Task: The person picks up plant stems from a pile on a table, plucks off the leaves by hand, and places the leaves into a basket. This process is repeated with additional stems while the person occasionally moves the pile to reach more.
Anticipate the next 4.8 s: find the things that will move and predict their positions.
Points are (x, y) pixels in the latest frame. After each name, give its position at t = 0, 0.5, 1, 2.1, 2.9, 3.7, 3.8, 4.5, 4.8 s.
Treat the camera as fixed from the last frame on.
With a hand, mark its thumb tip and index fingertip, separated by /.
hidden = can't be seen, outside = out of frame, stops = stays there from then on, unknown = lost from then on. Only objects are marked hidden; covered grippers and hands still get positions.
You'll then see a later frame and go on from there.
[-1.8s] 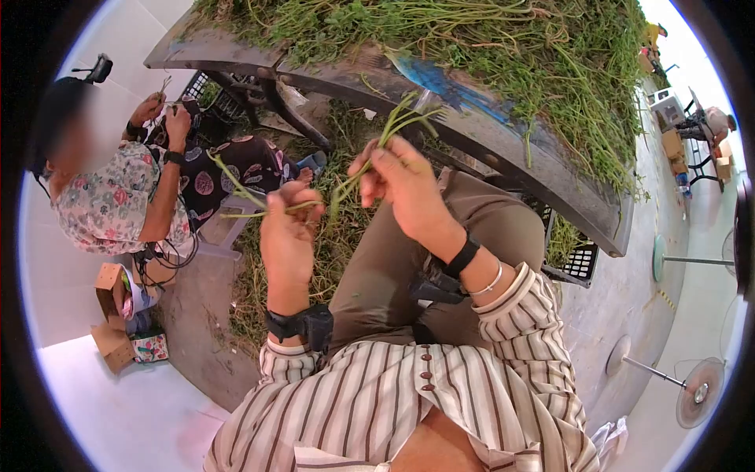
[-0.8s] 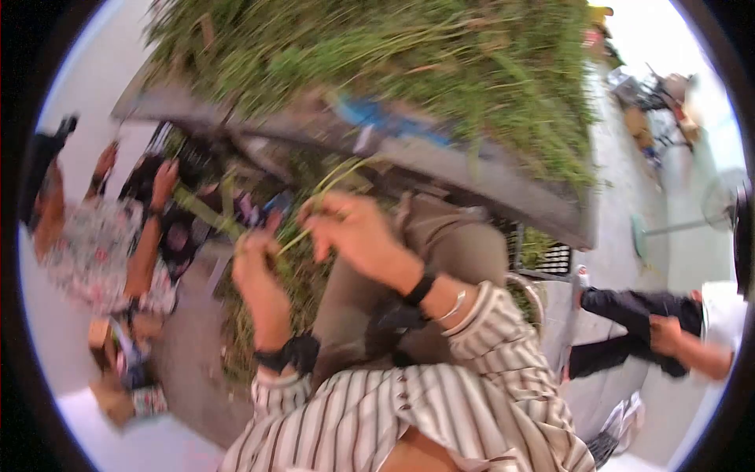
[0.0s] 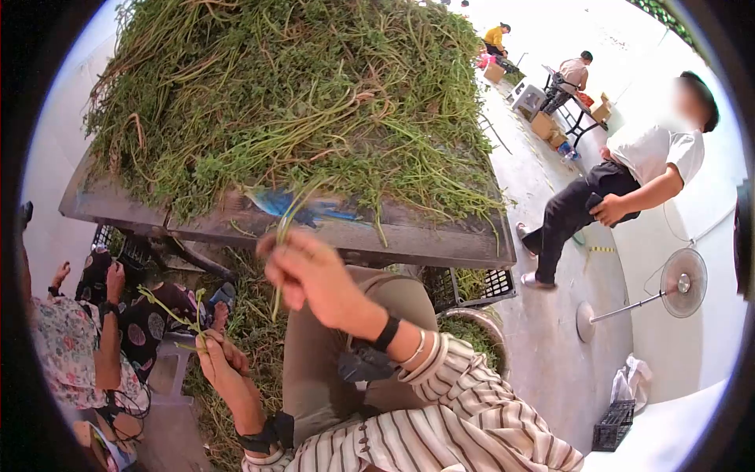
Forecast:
bare green stem: (283, 236) (262, 300) (360, 304) (584, 297) hidden hidden hidden hidden hidden
forked green stem: (186, 322) (226, 310) (316, 311) (558, 277) hidden hidden hidden hidden hidden
bunch of leafy stems: (309, 124) (309, 124) (309, 124) (309, 124) (309, 124) (310, 132) (313, 128) (382, 73) (416, 102)
left hand: (206, 337)/(218, 340) (237, 338)/(245, 334) (297, 353)/(295, 343) (267, 343)/(263, 325) (279, 348)/(275, 331) (250, 354)/(242, 341) (251, 352)/(244, 341) (257, 357)/(255, 343) (262, 360)/(259, 345)
right hand: (290, 241)/(281, 245) (256, 345)/(242, 323) (324, 319)/(314, 317) (577, 277)/(569, 275) (503, 201)/(490, 198) (347, 101)/(353, 98) (348, 99)/(352, 100) (460, 42)/(456, 47) (484, 69)/(479, 70)

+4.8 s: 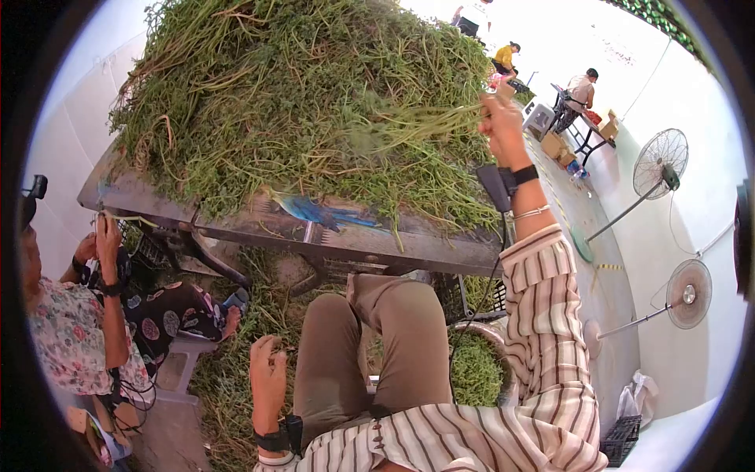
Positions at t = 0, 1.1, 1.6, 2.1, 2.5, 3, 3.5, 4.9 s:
bunch of leafy stems: (431, 122) (498, 89) (359, 198) (309, 249) (287, 250) (272, 253) (278, 252) (280, 253)
left hand: (280, 353)/(277, 340) (284, 353)/(283, 338) (315, 305)/(315, 283) (340, 251)/(316, 221) (300, 249)/(299, 240) (282, 266)/(280, 252) (284, 264)/(284, 255) (278, 271)/(273, 254)
right hand: (490, 91)/(487, 92) (557, 84)/(552, 76) (402, 220)/(389, 204) (322, 306)/(298, 289) (293, 338)/(267, 316) (236, 406)/(211, 405) (319, 335)/(301, 324) (246, 332)/(230, 330)

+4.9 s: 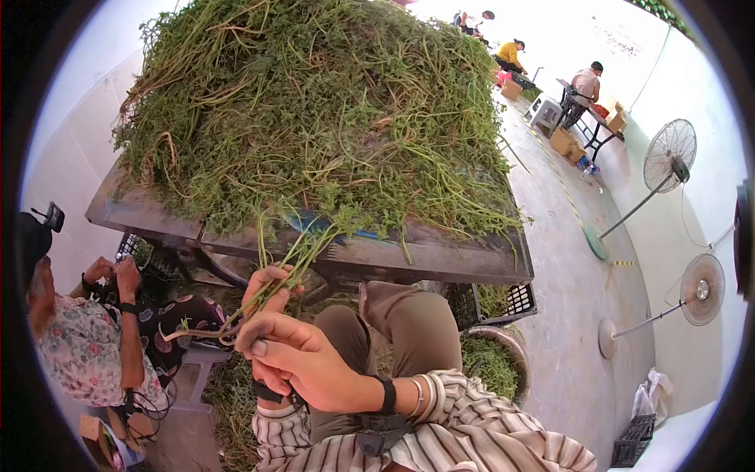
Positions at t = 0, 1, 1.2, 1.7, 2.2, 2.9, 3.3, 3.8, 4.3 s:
bunch of leafy stems: (289, 265) (321, 234) (343, 227) (362, 226) (369, 222) (325, 219) (320, 220) (311, 222) (316, 228)
left hand: (284, 288)/(278, 271) (306, 262)/(304, 239) (323, 267)/(313, 231) (301, 275)/(313, 269) (317, 275)/(307, 253) (315, 258)/(309, 254) (311, 266)/(301, 265) (307, 264)/(301, 260) (310, 271)/(302, 268)
right hand: (250, 355)/(235, 353) (329, 217)/(314, 229) (336, 219)/(324, 217) (358, 208)/(349, 207) (357, 207)/(347, 209) (337, 226)/(336, 242) (390, 196)/(380, 207) (307, 256)/(312, 266) (315, 252)/(320, 258)

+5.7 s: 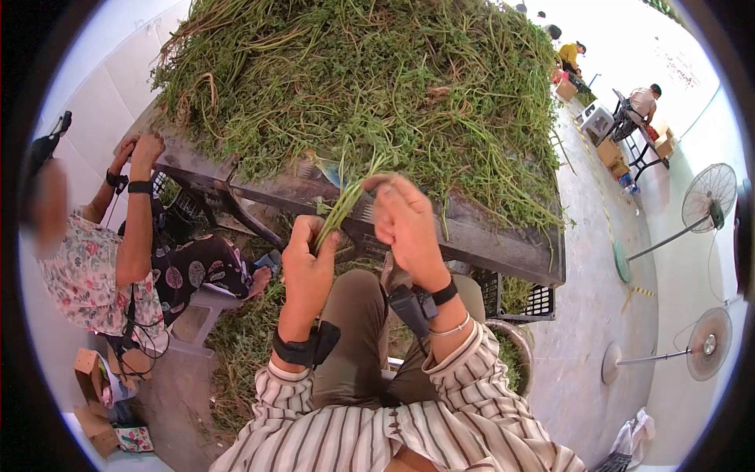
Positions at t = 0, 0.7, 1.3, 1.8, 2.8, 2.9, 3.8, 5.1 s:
bunch of leafy stems: (346, 201) (349, 188) (356, 187) (337, 196) (339, 201) (340, 202) (359, 198) (362, 203)
left hand: (334, 231)/(324, 231) (330, 229)/(323, 230) (327, 236)/(329, 225) (318, 223)/(323, 231) (326, 235)/(322, 222) (327, 238)/(324, 224) (329, 240)/(329, 228) (325, 244)/(331, 238)
right hand: (392, 183)/(377, 188) (393, 182)/(386, 193) (353, 204)/(353, 211) (346, 210)/(340, 212) (343, 210)/(343, 220) (347, 211)/(344, 217) (375, 199)/(382, 205) (367, 205)/(371, 214)

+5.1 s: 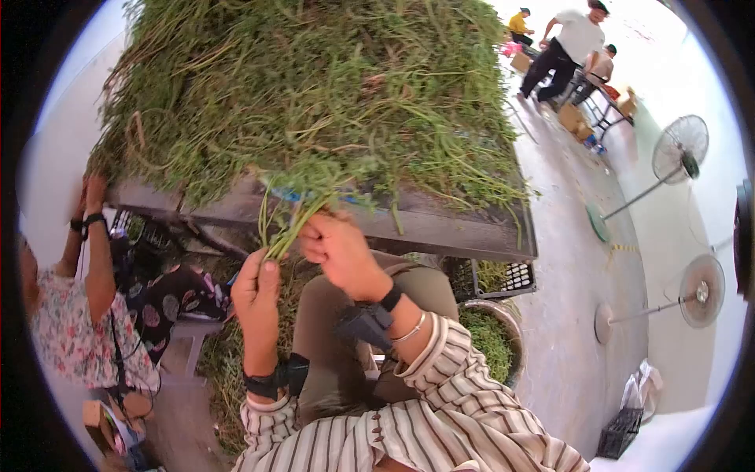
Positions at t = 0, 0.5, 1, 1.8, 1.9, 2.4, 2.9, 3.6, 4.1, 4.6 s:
bunch of leafy stems: (301, 212) (281, 217) (272, 222) (283, 223) (278, 223) stops
left hand: (271, 261)/(278, 254) (265, 255)/(258, 243) (263, 254)/(258, 238) (270, 261)/(265, 246) (266, 259)/(262, 245) stops
right hand: (307, 213)/(312, 223) (301, 214)/(301, 230) (293, 229)/(287, 226) (334, 195)/(333, 196) (316, 207)/(314, 207) (284, 226)/(290, 238) (287, 231)/(288, 236) (287, 224)/(291, 234) (280, 235)/(288, 244) (281, 235)/(291, 245)

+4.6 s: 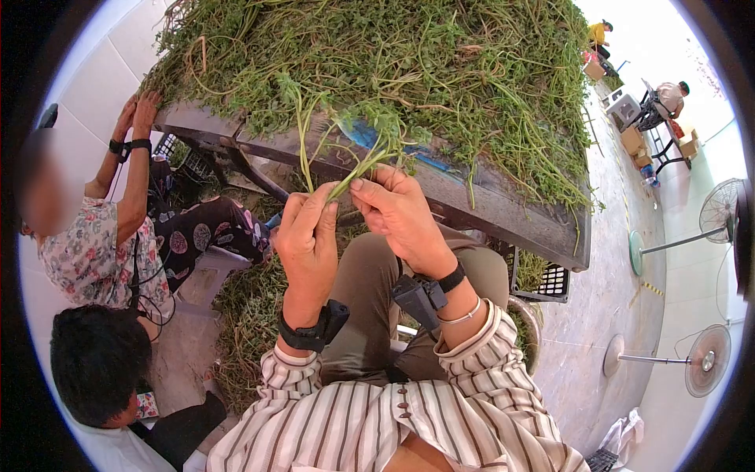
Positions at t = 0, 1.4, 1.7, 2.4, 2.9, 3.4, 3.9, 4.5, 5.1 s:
bunch of leafy stems: (356, 163) (365, 164) (362, 167) (354, 162) (348, 161) (340, 162) (337, 163) (347, 160) (348, 172)
right hand: (358, 180)/(366, 193) (370, 169)/(373, 181) (366, 173)/(368, 181) (351, 185)/(357, 199) (347, 189)/(350, 201) (342, 192)/(351, 207) (362, 175)/(360, 183) (359, 195)/(354, 178) (432, 144)/(423, 140)

